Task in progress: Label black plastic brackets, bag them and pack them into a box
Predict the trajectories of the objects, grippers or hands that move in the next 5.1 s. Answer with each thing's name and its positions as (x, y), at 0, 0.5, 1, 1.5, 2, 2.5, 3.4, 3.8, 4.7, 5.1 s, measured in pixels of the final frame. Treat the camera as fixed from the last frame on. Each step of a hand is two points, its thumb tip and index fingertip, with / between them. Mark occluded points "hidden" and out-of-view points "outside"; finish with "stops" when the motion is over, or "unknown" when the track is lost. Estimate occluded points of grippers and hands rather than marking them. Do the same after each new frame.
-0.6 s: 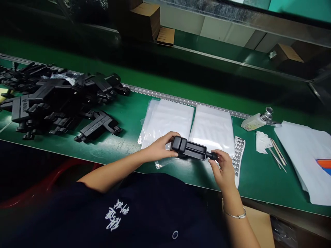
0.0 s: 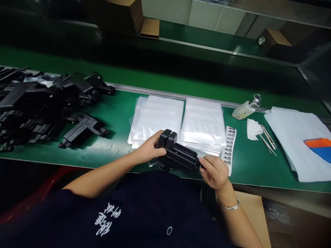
black plastic bracket: (177, 153) (182, 148) (173, 151) (166, 141) (171, 137) (173, 136) (174, 136) (173, 136) (188, 145) (186, 150)
left hand: (168, 151)/(171, 134) (166, 151)/(176, 149) (163, 162)/(166, 140) (154, 132)/(159, 128) (153, 130)/(161, 126) (156, 135)/(161, 125) (157, 128)/(163, 125) (156, 125)/(162, 123) (180, 151)/(186, 122) (182, 135)/(187, 127)
right hand: (202, 167)/(199, 158) (203, 155)/(208, 152) (201, 151)/(195, 145) (191, 148)/(190, 140) (191, 138)/(190, 136) (194, 134)/(190, 135) (192, 135)/(190, 137) (195, 137)/(188, 139) (202, 143)/(197, 140) (197, 144)/(188, 143)

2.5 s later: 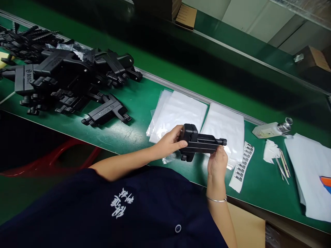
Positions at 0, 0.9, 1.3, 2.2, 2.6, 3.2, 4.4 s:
black plastic bracket: (198, 143) (197, 142) (196, 142) (211, 156) (208, 160) (202, 153) (178, 140)
left hand: (187, 139)/(188, 128) (187, 132)/(188, 128) (187, 129)/(189, 126) (207, 161)/(215, 132) (212, 146)/(216, 137) (189, 146)/(194, 135) (185, 123)/(191, 129)
right hand: (219, 146)/(212, 144) (216, 146)/(211, 146) (219, 149)/(208, 148) (224, 156)/(217, 151) (218, 156)/(208, 152) (224, 161)/(218, 152) (241, 192)/(243, 200)

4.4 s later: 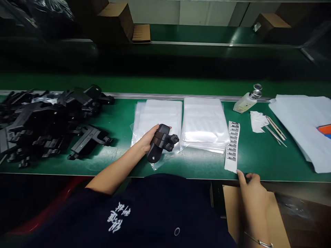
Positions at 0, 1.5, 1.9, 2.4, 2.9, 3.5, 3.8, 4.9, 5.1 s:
black plastic bracket: (161, 143) (140, 127) (88, 131) (47, 126) (43, 124) (67, 121) (90, 127) (138, 129) (140, 129)
left hand: (161, 124)/(171, 128) (136, 108)/(153, 110) (93, 110)/(104, 107) (29, 125)/(43, 117) (35, 124)/(50, 122) (67, 117)/(85, 114) (97, 117)/(107, 118) (138, 115)/(146, 119) (141, 116)/(148, 119)
right hand: (241, 172)/(248, 178) (177, 139)/(180, 129) (70, 139)/(54, 120) (52, 124)/(46, 107) (58, 124)/(40, 109) (57, 125)/(44, 106) (67, 129)/(60, 111) (132, 137)/(128, 118) (133, 137)/(129, 118)

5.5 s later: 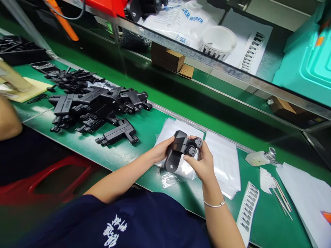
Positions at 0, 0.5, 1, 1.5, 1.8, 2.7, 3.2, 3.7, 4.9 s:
black plastic bracket: (180, 149) (177, 156) (180, 157) (180, 157) (180, 157) (180, 157) (183, 165) (181, 163) (180, 163)
strip of barcode labels: (248, 212) (250, 212) (252, 218) (253, 216) (251, 216) (242, 203) stops
small barcode sticker: hidden hidden hidden (252, 236) (256, 243) (251, 209) (200, 171) (184, 164) (183, 164)
left hand: (177, 136)/(182, 142) (179, 149)/(174, 146) (248, 230)/(247, 218) (254, 234)/(250, 231) (252, 237)/(249, 236) (226, 200)/(232, 190) (180, 156)/(184, 151) (178, 160)/(182, 153) (177, 161)/(182, 153)
right hand: (184, 156)/(188, 139) (245, 225)/(245, 227) (255, 246)/(255, 245) (254, 242)/(253, 238) outside (238, 221)/(253, 215) (207, 172)/(205, 176) (189, 162)/(189, 167) (189, 162)/(189, 166)

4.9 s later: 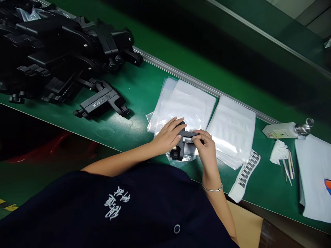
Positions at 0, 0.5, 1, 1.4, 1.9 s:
left hand: (180, 136)/(186, 127) (180, 140)/(186, 134) (183, 140)/(187, 141) (191, 141)/(191, 144) (187, 145)/(190, 144)
right hand: (194, 137)/(193, 142) (192, 137)/(193, 143) (199, 143)/(201, 133) stops

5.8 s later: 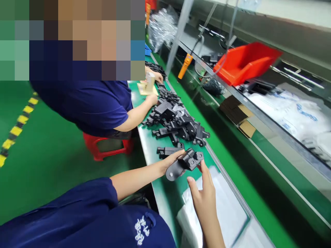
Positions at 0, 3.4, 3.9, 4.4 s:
black plastic bracket: (184, 163) (201, 164) (205, 187) (208, 205)
left hand: (185, 150)/(190, 163) (211, 169)/(214, 180) (221, 206)/(218, 218) (212, 186)/(208, 189)
right hand: (190, 176)/(201, 158) (200, 166)/(211, 157) unknown

